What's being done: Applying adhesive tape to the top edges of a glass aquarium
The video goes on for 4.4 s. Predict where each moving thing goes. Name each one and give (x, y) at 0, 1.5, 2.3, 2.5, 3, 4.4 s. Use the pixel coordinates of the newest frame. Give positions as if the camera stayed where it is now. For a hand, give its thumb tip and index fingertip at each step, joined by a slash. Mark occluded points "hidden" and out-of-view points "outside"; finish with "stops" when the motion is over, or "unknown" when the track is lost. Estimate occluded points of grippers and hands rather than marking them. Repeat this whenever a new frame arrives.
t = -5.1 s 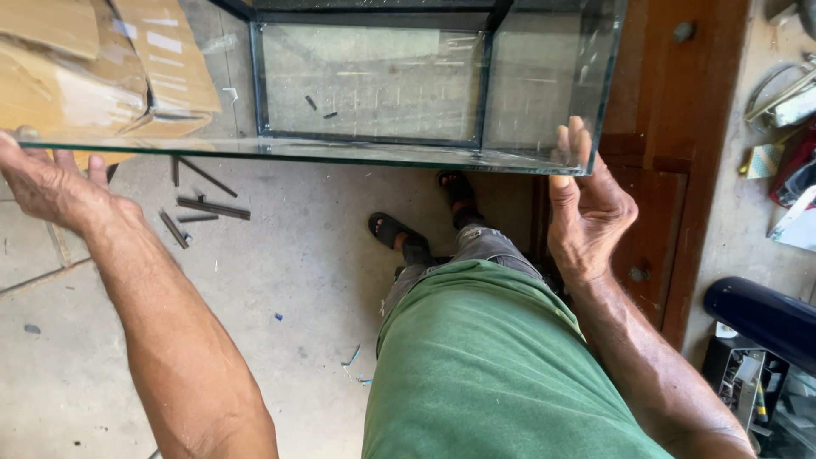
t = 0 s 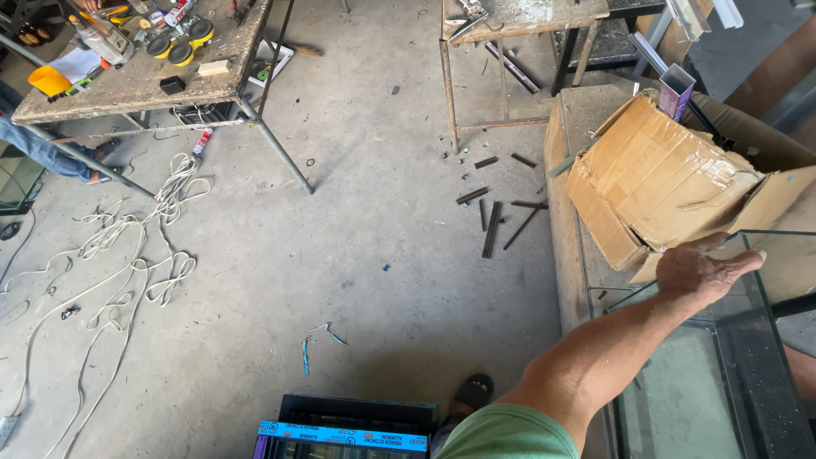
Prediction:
glass aquarium with black edges: (714, 357) outside outside outside outside outside

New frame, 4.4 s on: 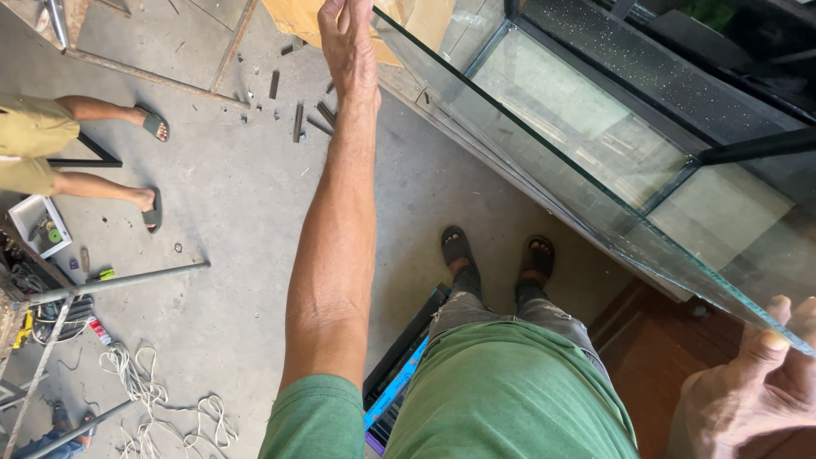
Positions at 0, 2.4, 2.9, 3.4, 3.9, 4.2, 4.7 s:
glass aquarium with black edges: (618, 134) (606, 135) (601, 132) (632, 129) (657, 119) (660, 117) (651, 114)
left hand: outside outside outside outside outside/(366, 6) outside/(378, 5) outside

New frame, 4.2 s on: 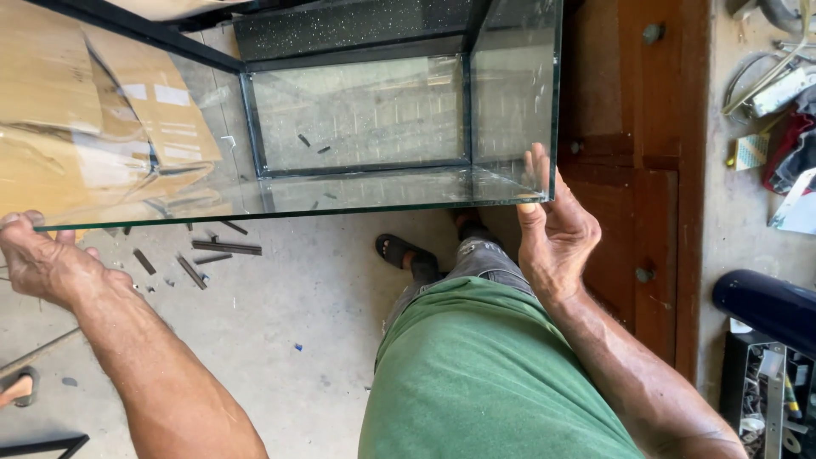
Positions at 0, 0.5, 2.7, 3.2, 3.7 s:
glass aquarium with black edges: (325, 115) (318, 118) (171, 243) hidden hidden
left hand: (27, 225)/(39, 225) (22, 230)/(32, 225) (217, 308)/(261, 276) outside outside/(104, 449)
right hand: (523, 198)/(544, 157) (518, 203)/(534, 162) (256, 328)/(237, 294) (115, 400)/outside outside

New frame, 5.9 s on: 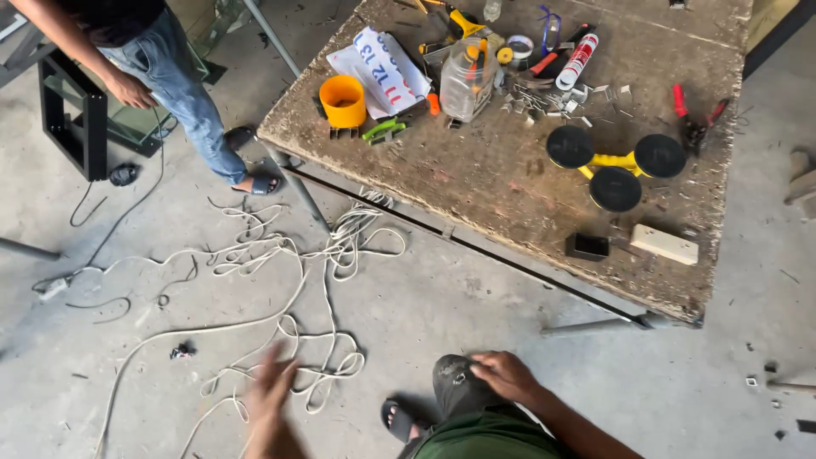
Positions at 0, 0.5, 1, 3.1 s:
right hand: (477, 368)/(477, 371) (342, 231)/(320, 225) (393, 159)/(383, 148) (93, 17)/(93, 51)

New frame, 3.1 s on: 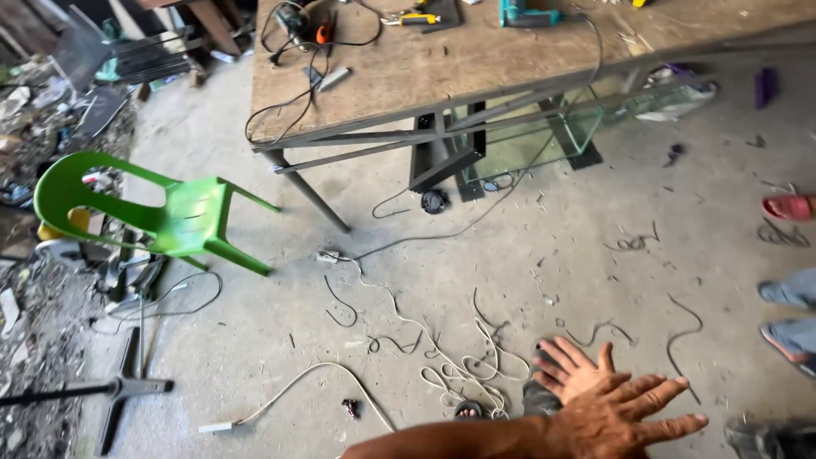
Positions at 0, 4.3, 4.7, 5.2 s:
left hand: outside/(691, 417) outside (614, 428)/(650, 417) (654, 428)/(672, 429)
right hand: (610, 340)/(560, 335) outside outside outside

